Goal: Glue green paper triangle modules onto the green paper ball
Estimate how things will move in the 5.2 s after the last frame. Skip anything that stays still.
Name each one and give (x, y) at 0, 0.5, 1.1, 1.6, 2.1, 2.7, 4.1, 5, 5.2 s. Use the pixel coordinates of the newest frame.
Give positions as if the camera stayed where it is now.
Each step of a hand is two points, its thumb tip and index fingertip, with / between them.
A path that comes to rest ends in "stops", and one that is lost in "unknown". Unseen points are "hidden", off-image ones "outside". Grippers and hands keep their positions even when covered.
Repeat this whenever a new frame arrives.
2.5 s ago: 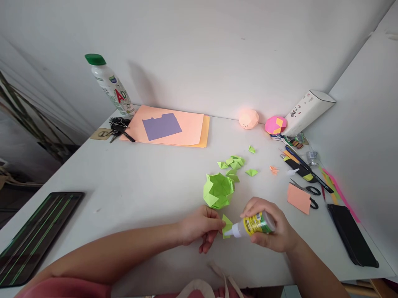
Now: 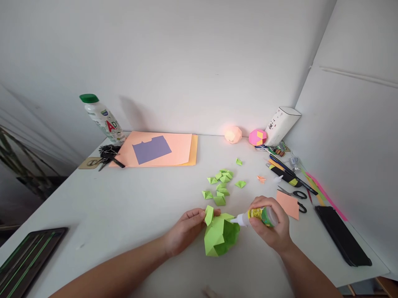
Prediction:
small glue bottle with yellow label: (257, 217) (254, 220) (254, 220) (253, 222) (255, 218) (249, 192) stops
green paper ball: (221, 235) (224, 243) (224, 246) (224, 246) (224, 245) (222, 244) (224, 238) (220, 223) (210, 237)
green paper triangle module: (209, 215) (211, 220) (211, 223) (212, 223) (212, 223) (209, 219) (245, 235) (238, 210) (229, 223)
left hand: (206, 212)/(211, 219) (208, 216)/(215, 223) (209, 220)/(217, 226) (210, 221)/(216, 228) (210, 220)/(218, 227) (207, 215)/(211, 223) (214, 283)/(220, 213) (205, 228)/(219, 205) (198, 205)/(225, 216)
right hand: (251, 218)/(255, 210) (248, 223)/(252, 214) (248, 224)/(253, 214) (246, 227)/(250, 217) (247, 220)/(252, 212) (246, 195)/(256, 198) (248, 236)/(246, 239) (239, 215)/(230, 210) (233, 228)/(227, 229)

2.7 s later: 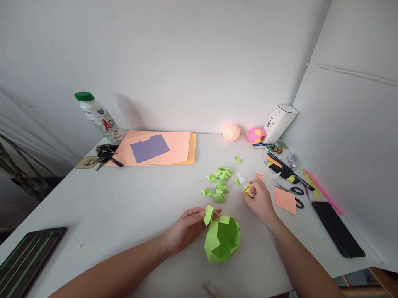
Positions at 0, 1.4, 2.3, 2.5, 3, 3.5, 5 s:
green paper ball: (222, 239) (223, 234) (219, 220) (210, 233) (207, 226) (208, 226) (206, 224)
green paper triangle module: (208, 215) (244, 230) (237, 206) (229, 219) (229, 214) (221, 223) (220, 223)
left hand: (207, 212)/(211, 219) (215, 277)/(219, 209) (205, 224)/(219, 202) (197, 202)/(225, 213) (204, 210)/(214, 205) (205, 215)/(211, 203) (203, 216)/(208, 200)
right hand: (245, 191)/(254, 194) (247, 231)/(245, 234) (238, 211)/(229, 206) (233, 223)/(227, 225) (229, 217)/(230, 223) (222, 228)/(225, 234) (219, 227)/(227, 233)

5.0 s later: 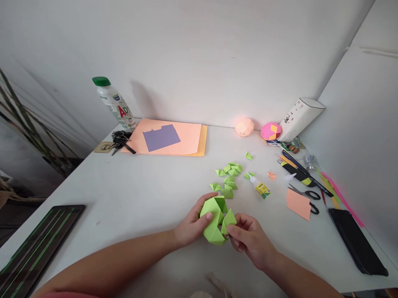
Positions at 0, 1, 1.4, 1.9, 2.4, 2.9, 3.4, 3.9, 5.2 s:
green paper triangle module: (229, 220) (227, 224) (227, 225) (226, 230) (227, 234) (227, 230) (229, 227) (233, 222) (231, 224)
left hand: (212, 212)/(217, 195) (209, 215)/(215, 195) (209, 220)/(215, 196) (206, 225)/(214, 197) (203, 232)/(212, 198) (205, 226)/(215, 196) (204, 233)/(210, 195) (211, 234)/(217, 192) (211, 241)/(222, 198)
right hand: (228, 225)/(235, 232) (226, 230)/(234, 235) (226, 231)/(234, 237) (226, 236)/(231, 239) (225, 240)/(230, 244) (225, 235)/(232, 240) (227, 233)/(234, 237) (231, 227)/(237, 233) (229, 231)/(232, 232)

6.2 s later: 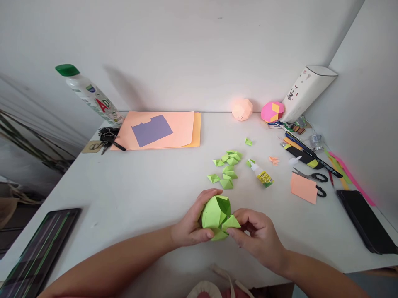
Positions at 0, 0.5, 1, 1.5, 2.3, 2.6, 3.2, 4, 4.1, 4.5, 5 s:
right hand: (229, 229)/(239, 236) (227, 228)/(235, 229) (227, 229)/(234, 231) (226, 229)/(233, 229) (227, 231)/(233, 233) (227, 233)/(230, 232) (227, 234)/(230, 233) (230, 214)/(235, 225) (230, 215)/(235, 223) (232, 215)/(244, 231) (235, 212)/(245, 228)

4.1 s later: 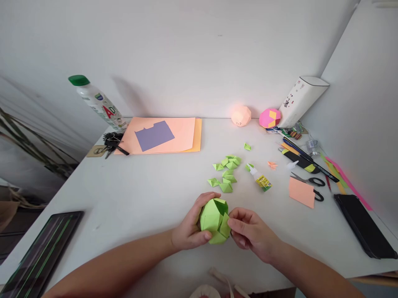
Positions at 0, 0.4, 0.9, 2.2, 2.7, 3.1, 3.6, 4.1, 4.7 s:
green paper ball: (215, 220) (215, 221) (214, 221) (213, 223) (213, 226) (215, 228) (216, 230) (217, 229) (219, 230)
green paper triangle module: (225, 225) (227, 228) (230, 229) (228, 228) (227, 229) (225, 226) (223, 228) (223, 229) (226, 233)
left hand: (208, 240)/(215, 196) (209, 242)/(216, 197) (208, 242)/(216, 196) (209, 240)/(217, 198) (210, 234)/(223, 201) (211, 230)/(224, 201) (212, 240)/(227, 208) (213, 244)/(228, 210) (221, 277)/(224, 208)
right hand: (229, 218)/(234, 226) (231, 217)/(243, 234) (234, 215)/(243, 231) (231, 218)/(241, 229) (231, 219)/(238, 229) (226, 226)/(232, 227) (224, 228)/(231, 231) (223, 228)/(224, 230) (225, 224)/(230, 232)

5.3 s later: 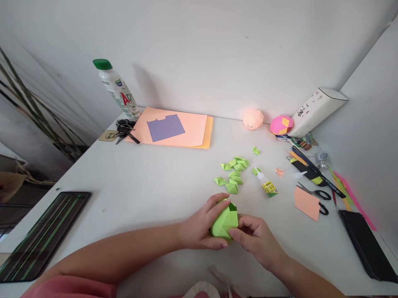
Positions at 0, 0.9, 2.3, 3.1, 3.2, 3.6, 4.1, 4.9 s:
small glue bottle with yellow label: (267, 186) (267, 186) (267, 186) (268, 185) (268, 185) (257, 194) (252, 200) (250, 205)
green paper ball: (224, 221) (224, 219) (230, 211) (224, 213) (225, 214) (226, 221) (226, 221) (227, 230)
left hand: (226, 253)/(232, 201) (226, 258)/(229, 198) (222, 243)/(226, 190) (222, 224)/(224, 188) (222, 226)/(226, 189) (222, 242)/(232, 195) (216, 245)/(230, 193) (213, 255)/(233, 202)
right hand: (229, 229)/(236, 238) (227, 234)/(234, 239) (231, 228)/(233, 235) (267, 187)/(268, 177) (267, 187)/(267, 176) (253, 197)/(252, 185) (249, 205)/(246, 193) (249, 212)/(244, 198)

